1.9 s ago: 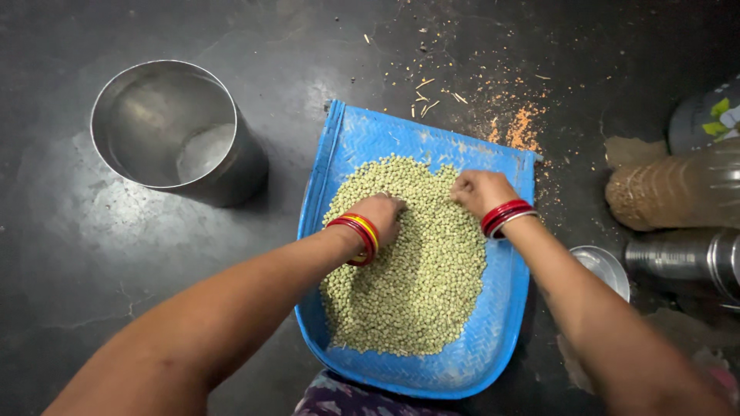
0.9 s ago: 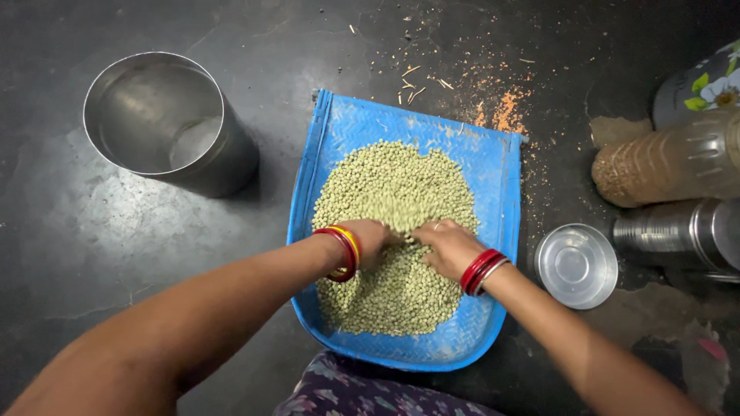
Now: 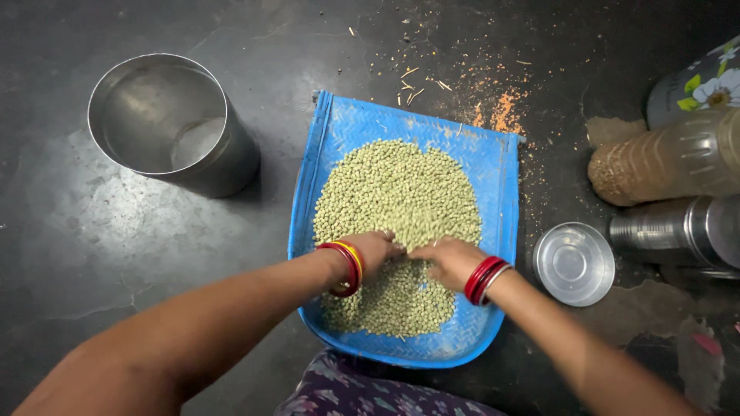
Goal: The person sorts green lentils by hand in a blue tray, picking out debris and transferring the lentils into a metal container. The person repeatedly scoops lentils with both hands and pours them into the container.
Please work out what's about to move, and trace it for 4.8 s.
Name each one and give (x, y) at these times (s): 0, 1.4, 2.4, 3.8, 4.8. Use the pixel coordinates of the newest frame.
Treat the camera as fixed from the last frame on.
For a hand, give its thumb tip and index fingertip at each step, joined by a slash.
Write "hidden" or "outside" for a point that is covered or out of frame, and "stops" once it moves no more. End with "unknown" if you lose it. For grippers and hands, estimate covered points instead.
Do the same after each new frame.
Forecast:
left hand: (378, 266)/(404, 250) (390, 270)/(396, 268) (370, 214)/(370, 212) (336, 225)/(332, 225) (349, 195)/(349, 194)
right hand: (430, 273)/(411, 255) (439, 256)/(441, 255) (403, 200)/(408, 195) (360, 231)/(359, 222) (444, 107)/(436, 103)

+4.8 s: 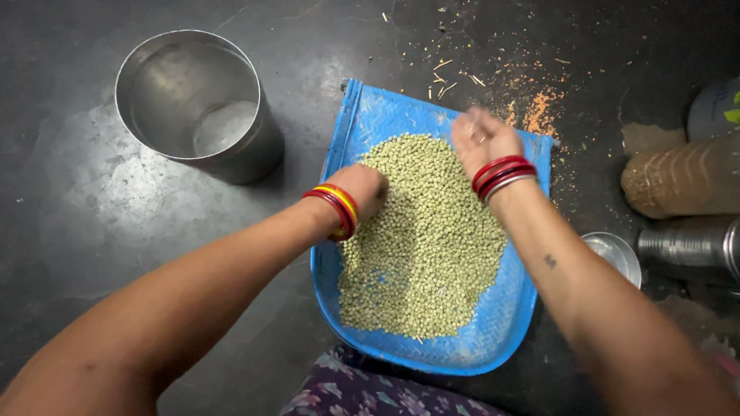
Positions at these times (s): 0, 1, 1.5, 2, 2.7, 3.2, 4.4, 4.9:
left hand: (377, 197)/(378, 196) (419, 176)/(424, 167) (418, 166)/(426, 155) (420, 135)/(421, 133) (436, 150)/(444, 145) (456, 216)/(459, 201) (393, 240)/(411, 227) (389, 234)/(403, 225)
right hand: (481, 117)/(472, 111) (443, 151)/(433, 148) (509, 133)/(505, 117) (506, 150)/(482, 134) (475, 172)/(474, 166) (469, 168)/(471, 164) (479, 180)/(477, 172) (477, 170)/(483, 171)

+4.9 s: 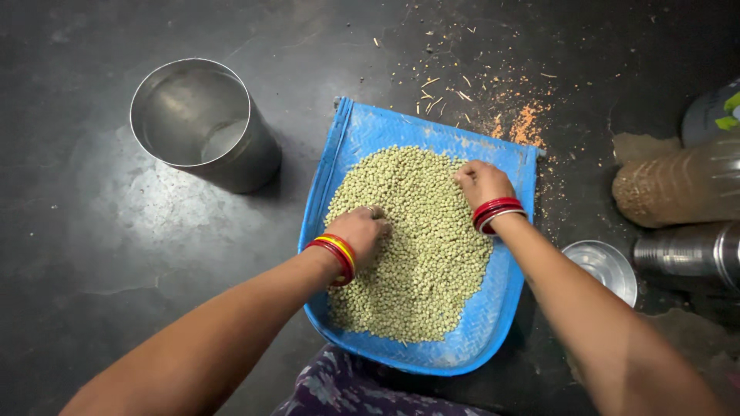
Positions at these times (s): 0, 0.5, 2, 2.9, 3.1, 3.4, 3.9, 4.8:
left hand: (375, 240)/(387, 231) (368, 242)/(370, 232) (449, 280)/(464, 267) (380, 237)/(384, 225) (380, 237)/(381, 233) (374, 287)/(372, 281) (380, 278)/(387, 273) (380, 285)/(379, 282)
right hand: (457, 176)/(463, 176) (441, 211)/(438, 206) (469, 201)/(465, 182) (425, 197)/(429, 196) (437, 181)/(440, 181) (475, 149)/(485, 131) (429, 211)/(424, 199) (432, 200)/(433, 187)

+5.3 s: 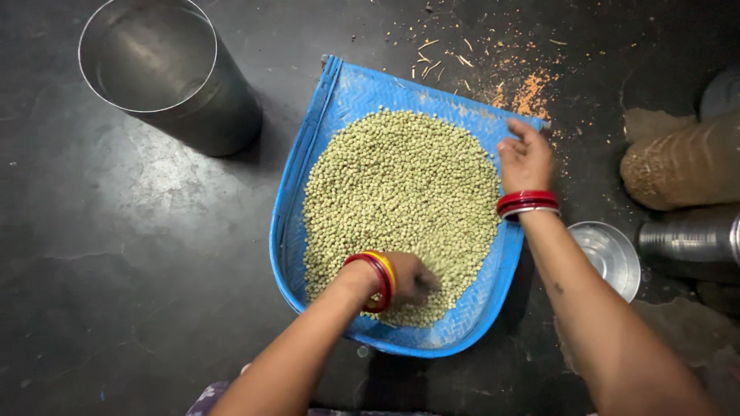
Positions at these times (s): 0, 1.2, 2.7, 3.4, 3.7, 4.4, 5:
tall open steel container: (170, 73) (170, 73) (518, 88) (521, 102) (521, 102) (631, 105) (616, 159)
left hand: (420, 305)/(436, 288) (298, 118)/(232, 58) (498, 135)/(516, 122) (380, 170)/(363, 153) (440, 193)/(426, 170) (492, 211)/(483, 185) (522, 236)/(501, 209)
right hand: (502, 144)/(511, 122) (360, 148)/(359, 110) (456, 190)/(469, 170) (462, 191)/(470, 175) (473, 173)/(491, 140) (596, 150)/(611, 141) (585, 186)/(601, 177)

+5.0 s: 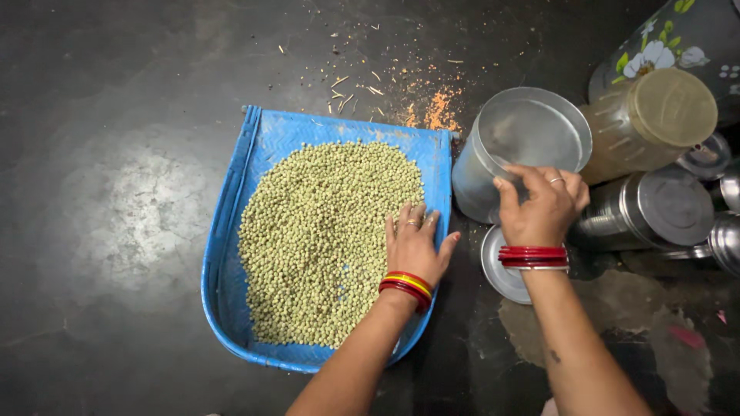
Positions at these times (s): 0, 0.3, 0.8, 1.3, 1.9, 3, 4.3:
left hand: (455, 236)/(434, 213) (458, 255)/(429, 219) (458, 259)/(434, 230) (383, 225)/(382, 215) (363, 207)/(360, 189) (339, 220)/(340, 216) (345, 237)/(345, 233)
right hand: (498, 182)/(509, 172) (498, 172)/(510, 162) (440, 219)/(455, 189) (414, 222)/(416, 193) (372, 195)/(374, 182) (392, 209)/(391, 200) (379, 242)/(382, 239)

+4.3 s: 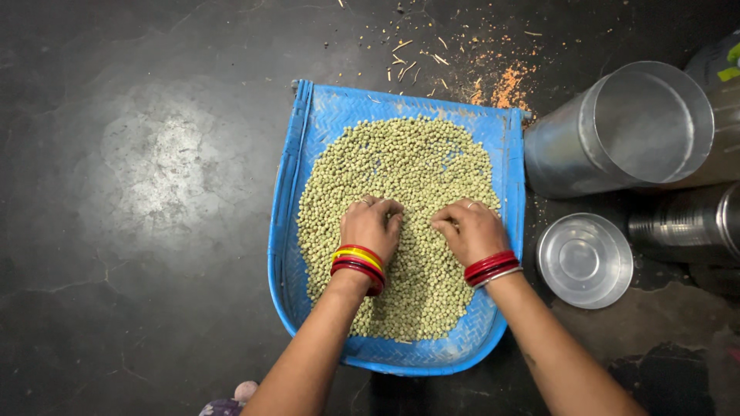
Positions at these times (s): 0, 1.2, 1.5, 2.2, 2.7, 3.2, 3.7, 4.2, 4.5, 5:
handful of green lentils: hidden hidden hidden (430, 213) (441, 219) (533, 158) (630, 97) (616, 112) (606, 122) (590, 139)
left hand: (398, 216)/(399, 211) (381, 157)/(392, 159) (391, 169)/(383, 154) (411, 204)/(404, 194) (408, 193)/(440, 189) (497, 119)/(542, 114) (599, 47)/(648, 46) (615, 38)/(660, 51) (517, 100)/(560, 109) (396, 164)/(392, 157)
right hand: (434, 224)/(437, 221) (464, 193)/(461, 187) (474, 186)/(470, 179) (448, 203)/(447, 189) (477, 193)/(457, 189) (592, 126)/(567, 123) (701, 59)/(680, 60) (715, 54)/(689, 50) (617, 102)/(597, 102) (451, 168)/(448, 159)

